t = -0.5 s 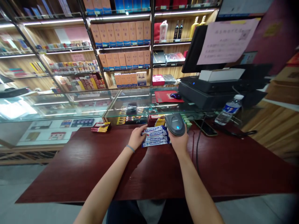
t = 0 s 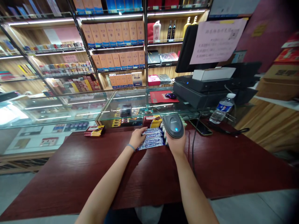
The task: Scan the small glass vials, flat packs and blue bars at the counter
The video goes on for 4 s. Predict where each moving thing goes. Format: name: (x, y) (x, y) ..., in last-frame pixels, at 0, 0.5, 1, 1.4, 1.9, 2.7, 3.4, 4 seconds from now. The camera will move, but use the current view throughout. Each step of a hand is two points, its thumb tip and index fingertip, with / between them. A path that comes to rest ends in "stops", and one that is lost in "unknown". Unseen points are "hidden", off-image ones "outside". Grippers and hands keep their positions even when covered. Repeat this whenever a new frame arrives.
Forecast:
gray handheld barcode scanner: (174, 126) (171, 127) (149, 132) (139, 139) (138, 140) (146, 138) (137, 143) (141, 138)
red and yellow flat pack: hidden hidden hidden (96, 129) (97, 131) (113, 130) stops
left hand: (145, 136)/(148, 128) (142, 135)/(145, 128) (106, 135)/(108, 129) (96, 137)/(98, 128) (99, 136)/(101, 130) (108, 132)/(107, 131) (107, 134)/(106, 132) (103, 133)/(108, 128)
right hand: (165, 130)/(175, 123) (162, 131)/(172, 124) (144, 138)/(151, 129) (137, 144)/(141, 133) (137, 144)/(139, 134) (143, 143)/(148, 133) (138, 149)/(138, 140) (141, 145)/(142, 136)

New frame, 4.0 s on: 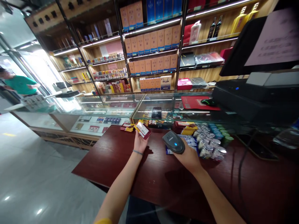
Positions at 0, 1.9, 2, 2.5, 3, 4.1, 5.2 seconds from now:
gray handheld barcode scanner: (174, 142) (215, 135) (207, 135) (174, 139) (171, 141) (176, 141) (226, 136)
red and yellow flat pack: (143, 129) (188, 130) (188, 130) (188, 130) (188, 130) (188, 130) hidden
red and yellow flat pack: hidden (130, 126) (130, 126) (130, 126) (129, 128) (153, 126) (190, 122)
left hand: (137, 129)/(141, 126) (170, 125)/(172, 120) (158, 125)/(160, 120) (130, 131)/(131, 125) (129, 132)/(131, 129) (150, 130)/(150, 125) (182, 123)/(185, 119)
right hand: (173, 149)/(175, 141) (202, 137)/(209, 134) (196, 137)/(203, 134) (169, 145)/(174, 137) (168, 147)/(171, 140) (177, 148)/(178, 139) (212, 136)/(219, 135)

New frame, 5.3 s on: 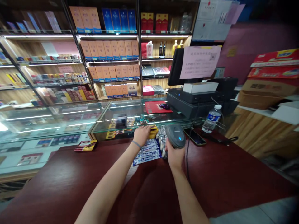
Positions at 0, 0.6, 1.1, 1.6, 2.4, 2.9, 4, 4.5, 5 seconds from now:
gray handheld barcode scanner: (176, 136) (162, 139) (151, 141) (136, 150) (144, 147) (137, 150) (165, 136) (179, 135) (165, 140)
red and yellow flat pack: (87, 145) (87, 145) (87, 145) (89, 144) (89, 142) (112, 140) (127, 128) (153, 130) (153, 130)
left hand: (148, 131)/(151, 128) (152, 135)/(154, 128) (112, 141)/(114, 136) (89, 152)/(92, 142) (87, 144)/(87, 142) (107, 144)/(109, 140) (125, 130)/(124, 127) (151, 130)/(154, 127) (153, 134)/(155, 126)

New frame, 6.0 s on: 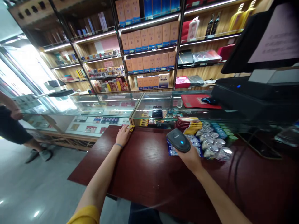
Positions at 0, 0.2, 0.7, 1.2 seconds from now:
red and yellow flat pack: (129, 128) (129, 128) (131, 130) (143, 127)
left hand: (130, 133)/(132, 128) (131, 134)/(132, 127) (133, 134)/(134, 130) (135, 126)/(139, 124)

